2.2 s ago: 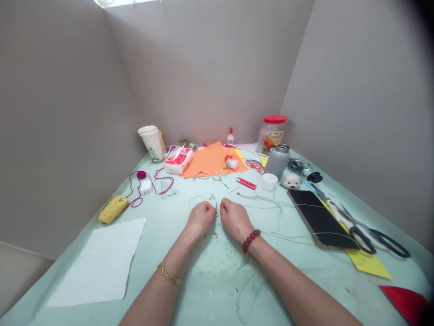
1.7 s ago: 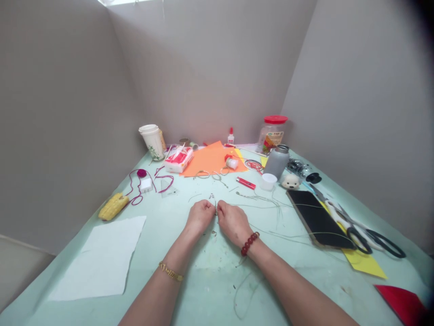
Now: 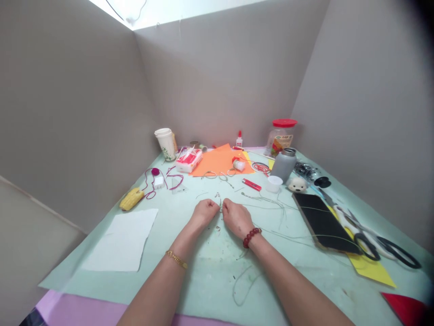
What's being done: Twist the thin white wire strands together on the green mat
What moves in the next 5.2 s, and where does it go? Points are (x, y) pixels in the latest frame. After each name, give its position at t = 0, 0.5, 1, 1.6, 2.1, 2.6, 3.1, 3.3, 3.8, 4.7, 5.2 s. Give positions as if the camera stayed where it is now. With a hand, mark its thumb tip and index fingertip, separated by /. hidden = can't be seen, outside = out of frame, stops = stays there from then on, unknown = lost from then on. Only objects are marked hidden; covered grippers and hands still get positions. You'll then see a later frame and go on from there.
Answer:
right hand: (226, 206)/(225, 209) (224, 207)/(223, 212) (227, 205)/(225, 209) (224, 207)/(224, 212) (225, 208)/(222, 212) (233, 215)/(232, 222) (215, 215)/(212, 220) (223, 219)/(220, 224) (222, 210)/(219, 213) (221, 205)/(219, 207) (223, 208)/(221, 213)

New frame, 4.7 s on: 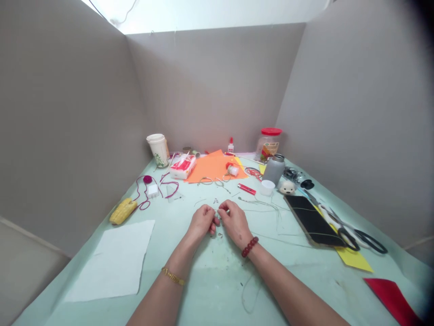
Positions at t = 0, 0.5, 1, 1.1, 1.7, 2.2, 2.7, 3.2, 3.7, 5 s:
right hand: (222, 211)/(220, 214) (223, 214)/(222, 220) (223, 212)/(221, 216) (222, 211)/(220, 214) (221, 212)/(222, 216) (258, 232)/(262, 237) (277, 212)/(274, 212) (222, 219)/(222, 222) (238, 207)/(236, 211) (227, 214)/(226, 219)

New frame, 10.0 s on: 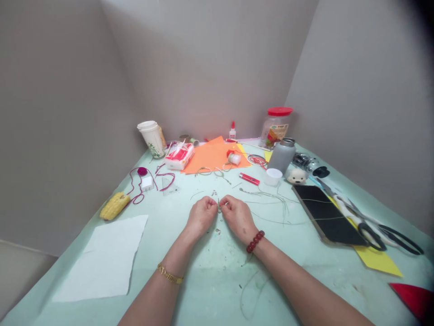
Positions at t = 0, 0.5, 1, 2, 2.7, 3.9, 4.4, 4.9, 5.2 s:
right hand: (225, 207)/(220, 209) (225, 206)/(220, 209) (224, 207)/(221, 210) (225, 207)/(219, 209) (224, 206)/(222, 210) (221, 218)/(218, 224) (220, 209)/(217, 214) (223, 208)/(219, 210) (223, 208)/(220, 206)

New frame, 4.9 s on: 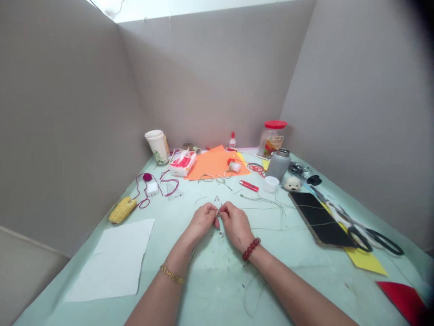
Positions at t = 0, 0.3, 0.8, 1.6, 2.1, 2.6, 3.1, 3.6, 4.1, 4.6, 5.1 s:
right hand: (226, 213)/(222, 214) (226, 213)/(223, 211) (226, 212)/(222, 212) (222, 211)/(221, 214) (222, 212)/(223, 209) (217, 209)/(222, 211) (230, 212)/(231, 217) unknown

